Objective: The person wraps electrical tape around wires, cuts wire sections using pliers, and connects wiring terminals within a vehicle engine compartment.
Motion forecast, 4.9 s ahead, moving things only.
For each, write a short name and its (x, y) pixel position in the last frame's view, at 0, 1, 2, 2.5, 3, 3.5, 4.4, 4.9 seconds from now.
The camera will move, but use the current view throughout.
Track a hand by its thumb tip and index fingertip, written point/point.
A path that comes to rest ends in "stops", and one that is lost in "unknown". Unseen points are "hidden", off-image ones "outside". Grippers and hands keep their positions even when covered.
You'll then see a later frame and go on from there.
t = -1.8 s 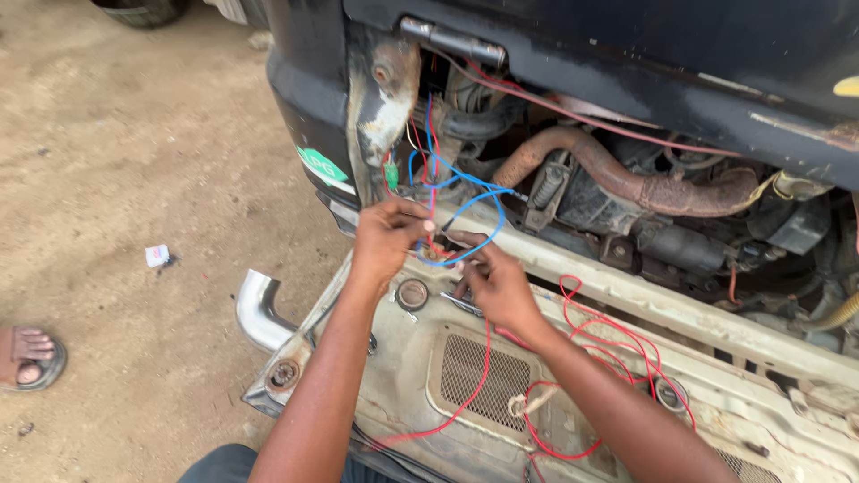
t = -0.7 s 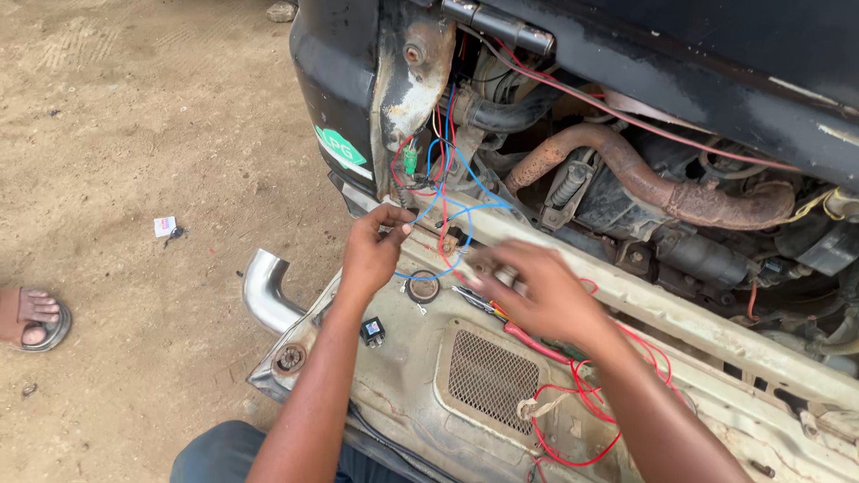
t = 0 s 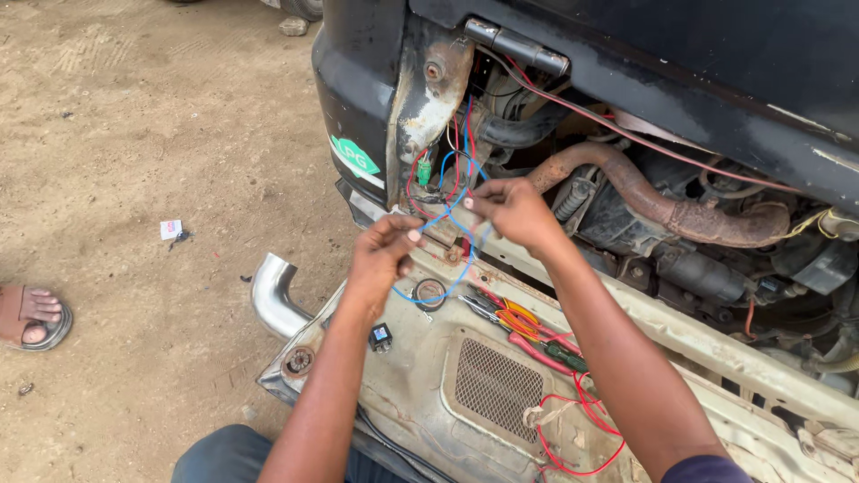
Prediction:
long red wire: (523, 311) (538, 275) (620, 258) (620, 269) (613, 289) (630, 314) (599, 330) (607, 316)
left hand: (417, 235)/(419, 227) (452, 271)/(470, 255) (483, 186)/(484, 181) (500, 197)/(499, 192) (519, 233)/(527, 224) (571, 292)/(575, 277) (525, 309)/(521, 306) (518, 290)/(519, 282)
right hand: (468, 204)/(474, 204) (590, 287)/(587, 278) (694, 324)/(676, 318) (702, 336)/(691, 337) (704, 336)/(697, 336) (713, 341)/(705, 338) (649, 355)/(644, 347) (672, 340)/(675, 335)

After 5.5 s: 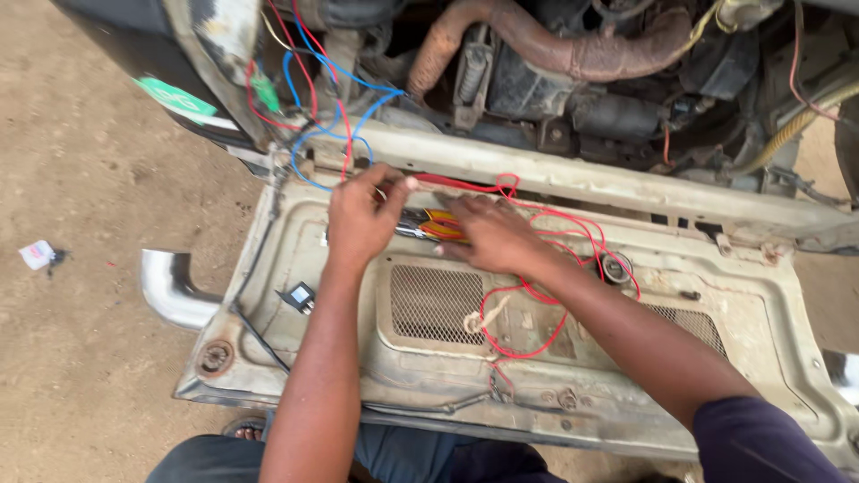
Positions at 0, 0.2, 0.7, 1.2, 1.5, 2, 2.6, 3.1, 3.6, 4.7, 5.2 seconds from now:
long red wire: (476, 188) (474, 191) (462, 170) (457, 163) (462, 170) (459, 172) (463, 169) (480, 139) (488, 121) (490, 147) (468, 151)
orange-handled wire cutters: (436, 224) (431, 225) (461, 227) (445, 209) (451, 210) (454, 199) (468, 201) (545, 171) (571, 170) (495, 191) (474, 199)
left hand: (408, 184)/(399, 182) (426, 195)/(416, 190) (411, 173)/(415, 176) (425, 180)/(424, 171) (430, 189)/(429, 162) (434, 188)/(425, 176) (447, 195)/(440, 188) (390, 102)/(407, 48) (408, 120)/(406, 112) (460, 160)/(470, 143) (433, 186)/(445, 162)
right hand: (441, 251)/(439, 198) (441, 245)/(439, 213) (478, 248)/(447, 218) (458, 236)/(437, 191) (438, 240)/(425, 205) (448, 223)/(445, 188) (468, 229)/(466, 189) (536, 189)/(522, 153) (541, 177)/(532, 147) (467, 221)/(451, 189) (458, 225)/(455, 179)

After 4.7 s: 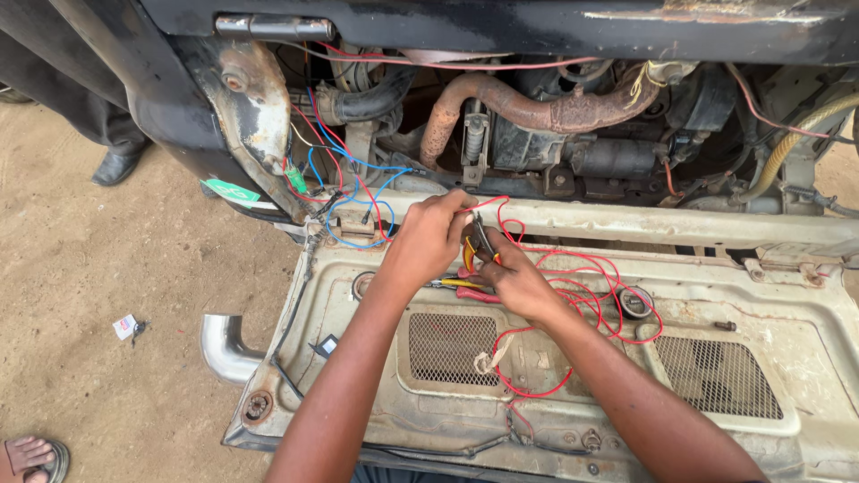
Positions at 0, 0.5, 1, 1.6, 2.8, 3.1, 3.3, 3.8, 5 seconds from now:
long red wire: (490, 201) (472, 206) (478, 238) (469, 243) (435, 240) (432, 241) (430, 241) (428, 241) (403, 252)
orange-handled wire cutters: (481, 244) (471, 251) (466, 260) (465, 261) (459, 259) (460, 258) (458, 259) (455, 258) (447, 262)
left hand: (464, 215)/(471, 200) (444, 239)/(453, 217) (441, 255)/(451, 242) (435, 249)/(444, 228) (431, 255)/(429, 244) (433, 254)/(426, 244) (431, 253)/(425, 249) (434, 256)/(428, 244) (428, 258)/(397, 284)
right hand: (482, 267)/(466, 239) (475, 271)/(468, 230) (480, 282)/(461, 250) (461, 273)/(452, 245) (479, 287)/(451, 246) (480, 283)/(457, 246) (472, 276)/(459, 249) (459, 269)/(458, 248) (434, 275)/(434, 271)

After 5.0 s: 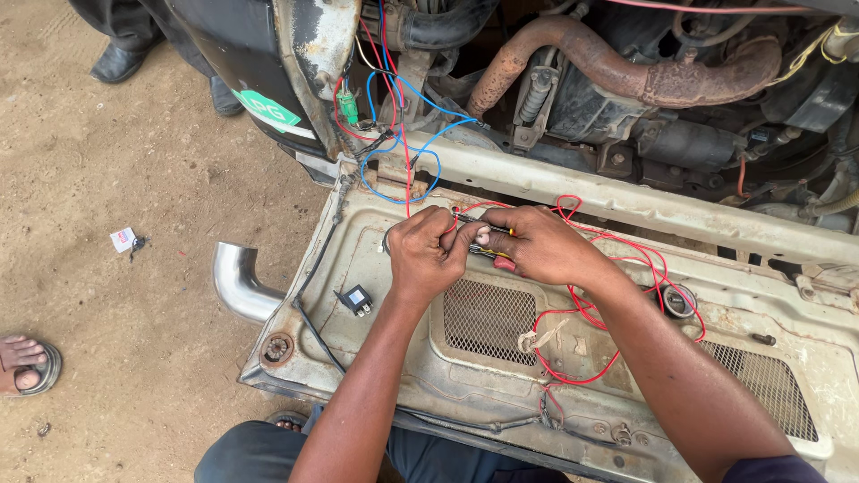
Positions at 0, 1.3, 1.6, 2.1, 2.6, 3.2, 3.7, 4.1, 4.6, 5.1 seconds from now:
long red wire: (450, 212) (373, 179) (387, 166) (393, 197) (393, 196) (388, 201) (392, 202) stops
orange-handled wire cutters: (491, 229) hidden hidden hidden hidden hidden hidden (482, 268) stops
small metal wire terminal: hidden hidden (419, 233) (461, 232) (460, 235) stops
left hand: (475, 222)/(439, 244) (338, 204)/(336, 186) (372, 211)/(371, 199) (447, 238)/(450, 230) (446, 244)/(445, 237) stops
right hand: (478, 241)/(474, 238) (399, 253)/(389, 248) (429, 223)/(416, 225) (473, 232)/(471, 225) (473, 236)/(473, 233) (471, 233)/(474, 225) (470, 239)/(464, 223) (471, 234)/(470, 222) (471, 238)/(464, 229) (462, 240)/(468, 237)

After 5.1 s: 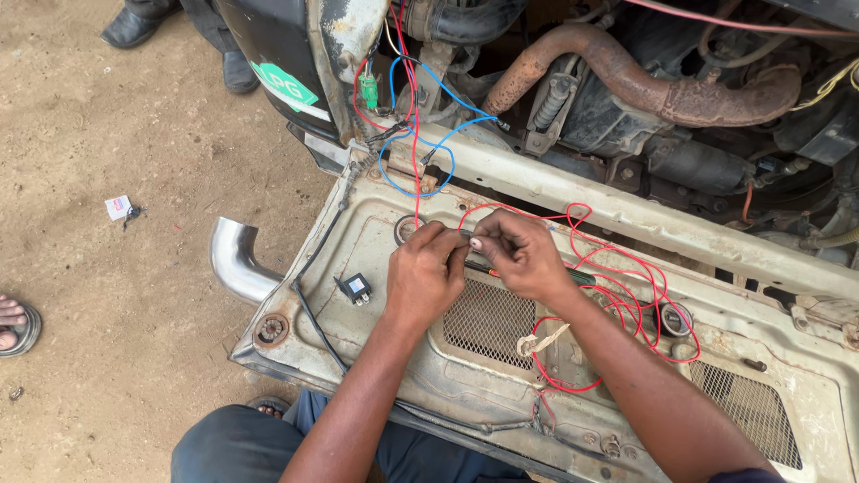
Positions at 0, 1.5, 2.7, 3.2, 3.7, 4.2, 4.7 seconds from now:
small metal wire terminal: (471, 241) (468, 241) (477, 237) (476, 235) (469, 242) (459, 257) (397, 254)
left hand: (460, 248)/(463, 241) (452, 244)/(461, 235) (463, 245)/(464, 225) (459, 242)/(459, 222) (461, 243)/(464, 222) (450, 264)/(450, 256) (402, 269)/(397, 263)
right hand: (477, 244)/(482, 241) (480, 240)/(471, 230) (487, 246)/(487, 224) (483, 243)/(490, 216) (477, 243)/(502, 236) (465, 259)/(494, 246) (439, 277)/(406, 257)

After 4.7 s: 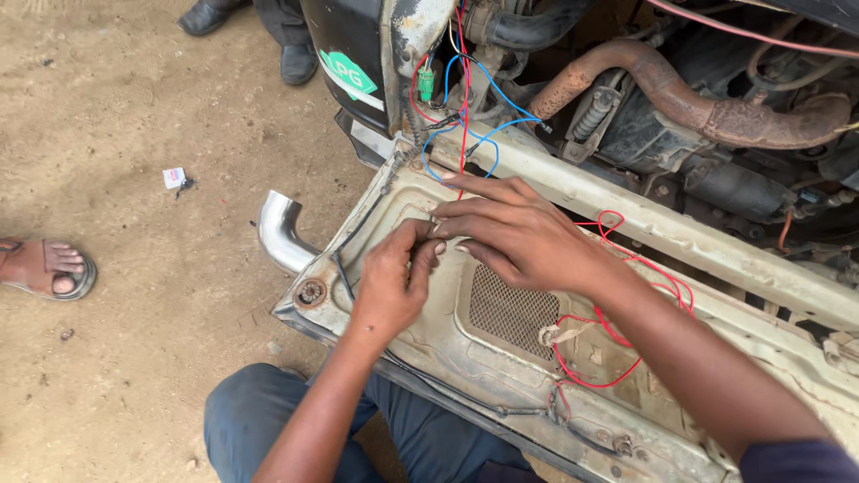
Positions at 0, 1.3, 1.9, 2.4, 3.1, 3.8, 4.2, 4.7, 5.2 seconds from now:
long red wire: (462, 168) (474, 169) (469, 195) (473, 193) (473, 183) (496, 179) stops
pink-handled pliers: (511, 228) (511, 228) (511, 228) (513, 239) (530, 247) (536, 262) (514, 236) stops
small metal wire terminal: (435, 228) (452, 238) (432, 233) (440, 236) (444, 229) (478, 231) (491, 228) stops
left hand: (436, 245)/(432, 239) (447, 244)/(442, 244) (426, 242)/(423, 242) (436, 247)/(433, 246) (440, 238)/(434, 240) (475, 232)/(476, 234) (487, 234)/(488, 233) stops
right hand: (472, 252)/(445, 228) (468, 239)/(462, 227) (538, 259)/(531, 240) (508, 242)/(516, 234) (524, 270)/(519, 241) (555, 272)/(532, 249) (513, 248)/(514, 223) (510, 246)/(514, 217) (511, 253)/(519, 226)

